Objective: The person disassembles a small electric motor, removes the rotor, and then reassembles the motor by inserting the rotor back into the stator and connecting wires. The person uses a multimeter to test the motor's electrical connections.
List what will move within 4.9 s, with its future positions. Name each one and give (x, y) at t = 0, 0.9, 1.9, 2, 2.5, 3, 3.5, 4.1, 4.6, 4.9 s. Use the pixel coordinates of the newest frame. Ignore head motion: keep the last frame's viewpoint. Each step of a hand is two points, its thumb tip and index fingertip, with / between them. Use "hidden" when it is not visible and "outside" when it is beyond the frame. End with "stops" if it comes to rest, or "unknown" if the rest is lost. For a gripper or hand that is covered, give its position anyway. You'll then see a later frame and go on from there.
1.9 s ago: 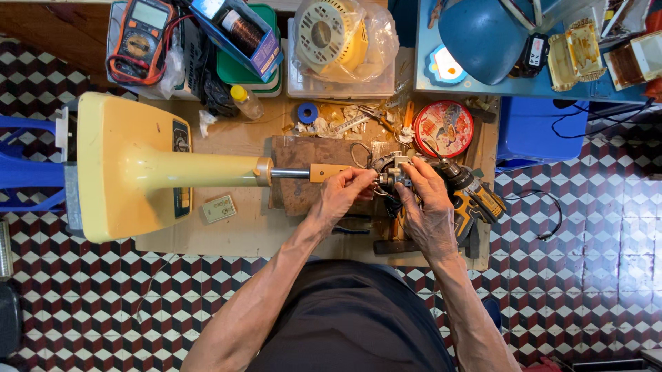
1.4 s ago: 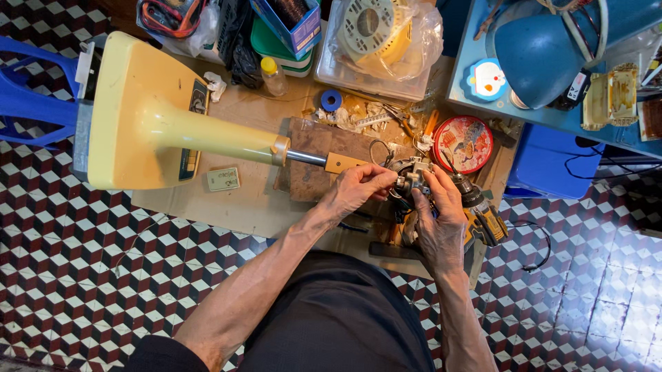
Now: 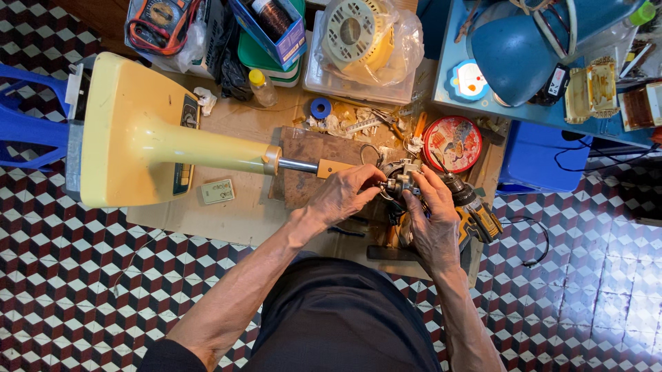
small metal fan motor with wires: (401, 181) (401, 183) (407, 197) (407, 197) (407, 200) stops
left hand: (378, 190)/(381, 178) (382, 182)/(380, 177) (403, 178)/(391, 161) (392, 189)/(388, 172) (386, 194)/(387, 202) (401, 194)/(394, 200) (401, 194)/(395, 199) (401, 194)/(397, 199) (399, 194)/(394, 198) (397, 184)/(394, 196)
right hand: (406, 196)/(415, 172) (392, 177)/(399, 178) (416, 164)/(409, 160) (445, 180)/(439, 176) (442, 273)/(438, 266) (443, 247)/(439, 241) (435, 258)/(433, 252) (432, 260)/(428, 253) (420, 262)/(417, 255) (419, 260)/(415, 253)

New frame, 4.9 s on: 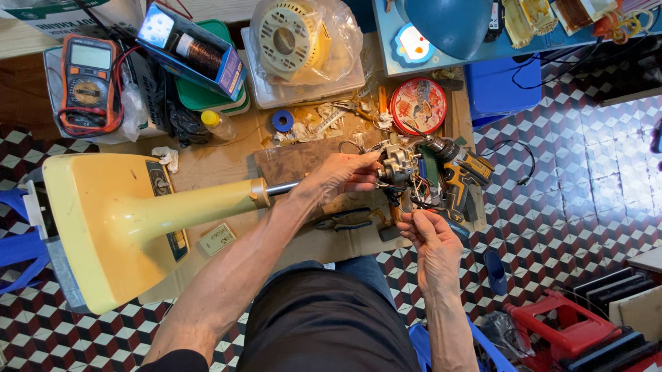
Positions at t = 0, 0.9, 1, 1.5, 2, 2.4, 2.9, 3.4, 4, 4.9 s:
small metal fan motor with wires: (394, 165) (391, 163) (388, 164) (390, 169) (391, 169) (388, 165) (388, 165) (377, 163) stops
left hand: (375, 156)/(376, 168) (365, 147)/(363, 164) (351, 149)/(348, 157) (364, 175)/(364, 162) (365, 181)/(368, 167) (360, 167)/(369, 164) (346, 165)/(353, 157) (338, 151)/(340, 145) (347, 154)/(335, 136) (350, 158)/(338, 138)
right hand: (422, 217)/(416, 213) (420, 214)/(413, 210) (415, 215)/(409, 211) (379, 212)/(375, 210) (376, 197)/(376, 187) (364, 182)/(369, 175) (384, 169)/(386, 160) (362, 141)/(357, 138) (359, 148)/(353, 147) (364, 145)/(355, 144)

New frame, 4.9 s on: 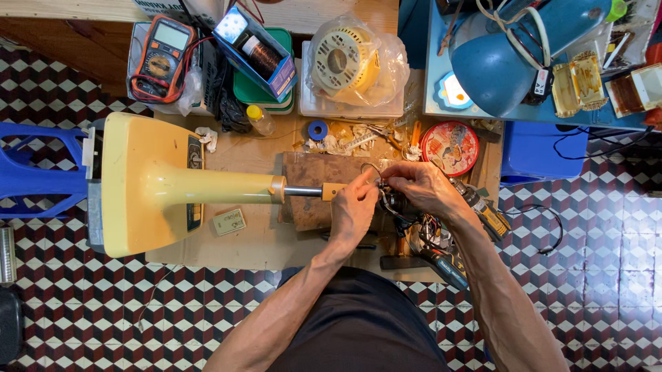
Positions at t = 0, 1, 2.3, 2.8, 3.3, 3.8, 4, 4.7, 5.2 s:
small metal fan motor with wires: (399, 196) (410, 199) (415, 195) (416, 196) (412, 201) (410, 199) (407, 197) (404, 196) (412, 200)
left hand: (376, 189)/(368, 167) (387, 204)/(387, 179) (398, 209)/(390, 187) (401, 213)/(394, 191) (399, 213)/(390, 189) (396, 209)/(391, 185) (396, 208)/(391, 183) (393, 206)/(381, 178) (392, 214)/(385, 185)
right hand: (391, 180)/(384, 177) (431, 192)/(426, 180) (412, 213)/(440, 180) (411, 216)/(438, 175) (408, 214)/(402, 192) (406, 210)/(402, 194) (405, 210)/(401, 195) (407, 207)/(401, 188) (410, 225)/(410, 215)

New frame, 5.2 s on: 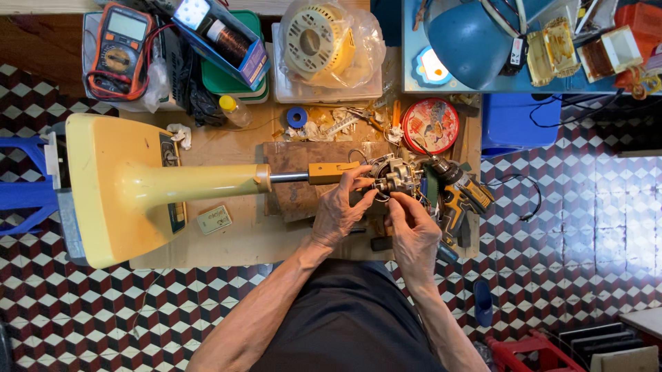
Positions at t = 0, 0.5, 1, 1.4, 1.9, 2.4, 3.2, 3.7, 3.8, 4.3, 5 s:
left hand: (376, 193)/(366, 165) (362, 212)/(370, 180) (354, 201)/(350, 172) (353, 202)/(348, 179) (352, 204)/(346, 182) (369, 199)/(365, 199) (379, 198)/(376, 202) (350, 197)/(351, 179) stops
right hand: (394, 202)/(393, 193) (376, 204)/(378, 200) (380, 210)/(384, 209) (380, 209)/(383, 208) (380, 207)/(381, 207) (378, 207)/(384, 208) (378, 209)/(387, 209) (377, 205)/(383, 207) stops

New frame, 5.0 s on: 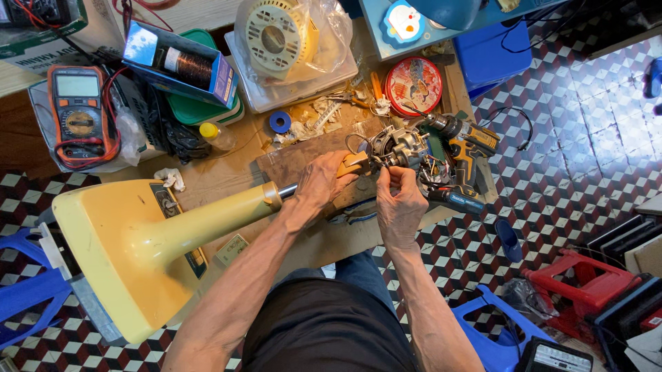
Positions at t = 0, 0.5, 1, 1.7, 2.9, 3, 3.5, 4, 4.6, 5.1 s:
small metal fan motor with wires: (398, 148) (398, 148) (398, 148) (398, 148) (382, 138) stops
left hand: (354, 179)/(349, 155) (356, 182)/(352, 152) (381, 171)/(378, 167) (380, 168)/(377, 159) (361, 153)/(360, 144) (359, 151)/(360, 144) (360, 152)/(360, 146) (364, 155)/(362, 146) stops
right hand: (383, 169)/(391, 172) (385, 172)/(391, 175) (383, 172)/(391, 172) (431, 149)/(437, 143) (385, 169)/(388, 163) (391, 161)/(392, 149) (387, 153)/(380, 126) stops

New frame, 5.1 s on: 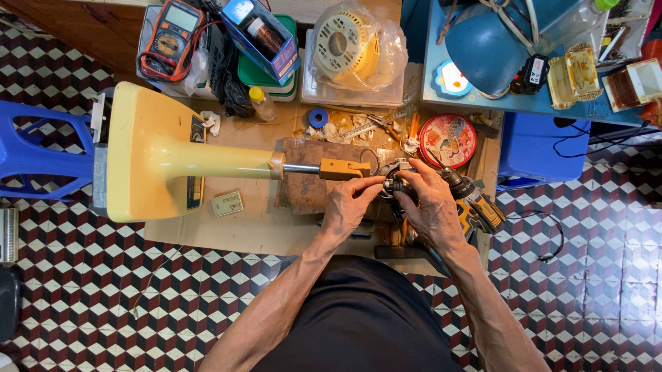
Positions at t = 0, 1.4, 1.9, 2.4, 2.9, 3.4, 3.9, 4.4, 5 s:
right hand: (398, 195)/(402, 171) (397, 197)/(403, 172) (398, 197)/(403, 173) (397, 197)/(403, 173) (394, 198)/(399, 170) (387, 195)/(388, 174) (386, 192)/(384, 176) (383, 192)/(380, 177) (400, 195)/(405, 160)

